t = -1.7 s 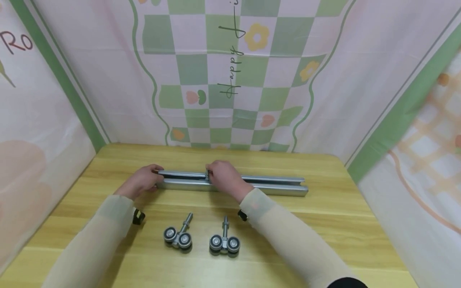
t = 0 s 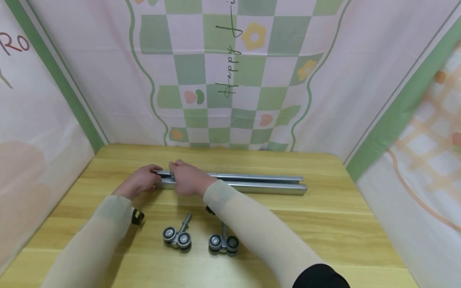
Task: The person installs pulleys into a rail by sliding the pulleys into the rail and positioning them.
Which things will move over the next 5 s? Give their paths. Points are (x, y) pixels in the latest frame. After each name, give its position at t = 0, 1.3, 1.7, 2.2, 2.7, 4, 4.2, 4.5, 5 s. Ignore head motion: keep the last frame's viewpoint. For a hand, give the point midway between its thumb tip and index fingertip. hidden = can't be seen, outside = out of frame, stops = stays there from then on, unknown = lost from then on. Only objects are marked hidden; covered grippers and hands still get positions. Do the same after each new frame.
right hand: (184, 174) (177, 174) (180, 175) (221, 193) (243, 200) (251, 209) (249, 209) (243, 211) (241, 213)

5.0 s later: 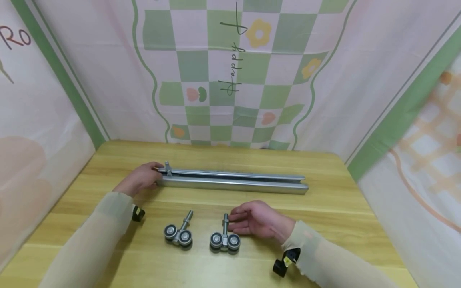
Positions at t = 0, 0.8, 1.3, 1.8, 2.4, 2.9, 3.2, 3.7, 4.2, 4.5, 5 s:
metal four-wheel pulley with bolt: (225, 238) (225, 239) (224, 240) (225, 242) (225, 243) (226, 242) (226, 241) (227, 233) (232, 228) stops
right hand: (243, 211) (240, 211) (236, 214) (234, 219) (234, 220) (235, 218) (236, 218) (238, 211) (242, 204) (243, 207) (242, 213)

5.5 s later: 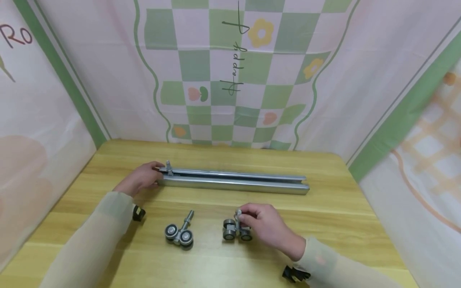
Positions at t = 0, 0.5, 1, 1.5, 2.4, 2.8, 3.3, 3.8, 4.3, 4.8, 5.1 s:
metal four-wheel pulley with bolt: (238, 227) (236, 231) (236, 231) (238, 231) (253, 232) (257, 231) (264, 224) (278, 218) (291, 210) (302, 204) (309, 202)
right hand: (246, 216) (245, 223) (243, 225) (247, 226) (261, 226) (268, 220) (279, 210) (294, 203) (309, 197) (320, 191) (328, 189)

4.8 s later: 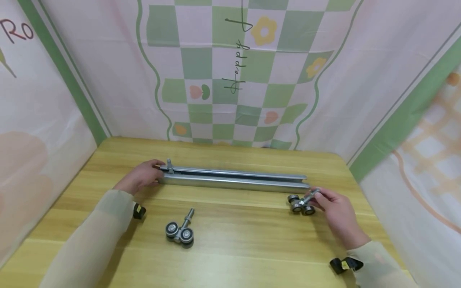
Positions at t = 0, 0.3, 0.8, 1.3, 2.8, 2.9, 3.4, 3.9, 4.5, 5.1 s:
metal four-wheel pulley with bolt: (303, 203) (310, 201) (323, 198) (331, 192) (325, 187) (325, 187) (320, 186) (316, 186) (314, 185) (311, 183)
right hand: (321, 191) (329, 188) (342, 185) (351, 180) (341, 176) (340, 176) (335, 175) (331, 174) (330, 174) (324, 173)

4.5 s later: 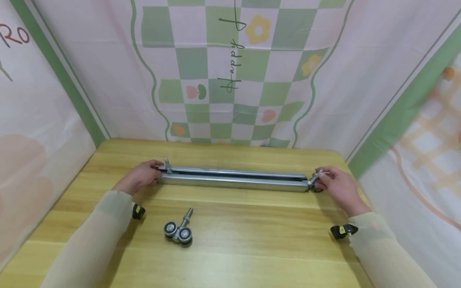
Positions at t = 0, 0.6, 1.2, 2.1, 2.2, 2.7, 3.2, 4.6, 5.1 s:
metal four-wheel pulley with bolt: (312, 183) (308, 181) (303, 179) (286, 177) (282, 177) (271, 176) (257, 174) (233, 174) (229, 173)
right hand: (327, 172) (322, 171) (315, 171) (297, 171) (295, 171) (282, 170) (267, 170) (241, 168) (238, 168)

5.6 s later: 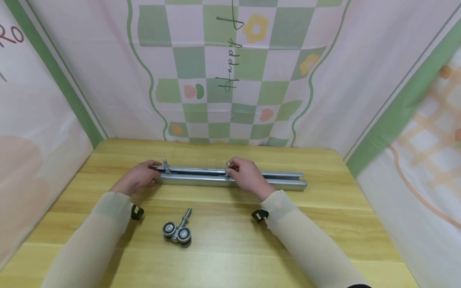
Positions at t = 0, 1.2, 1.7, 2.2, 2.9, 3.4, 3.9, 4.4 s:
right hand: (235, 167) (211, 191) (204, 206) (202, 207) (200, 204) (198, 205) (193, 211) (192, 212)

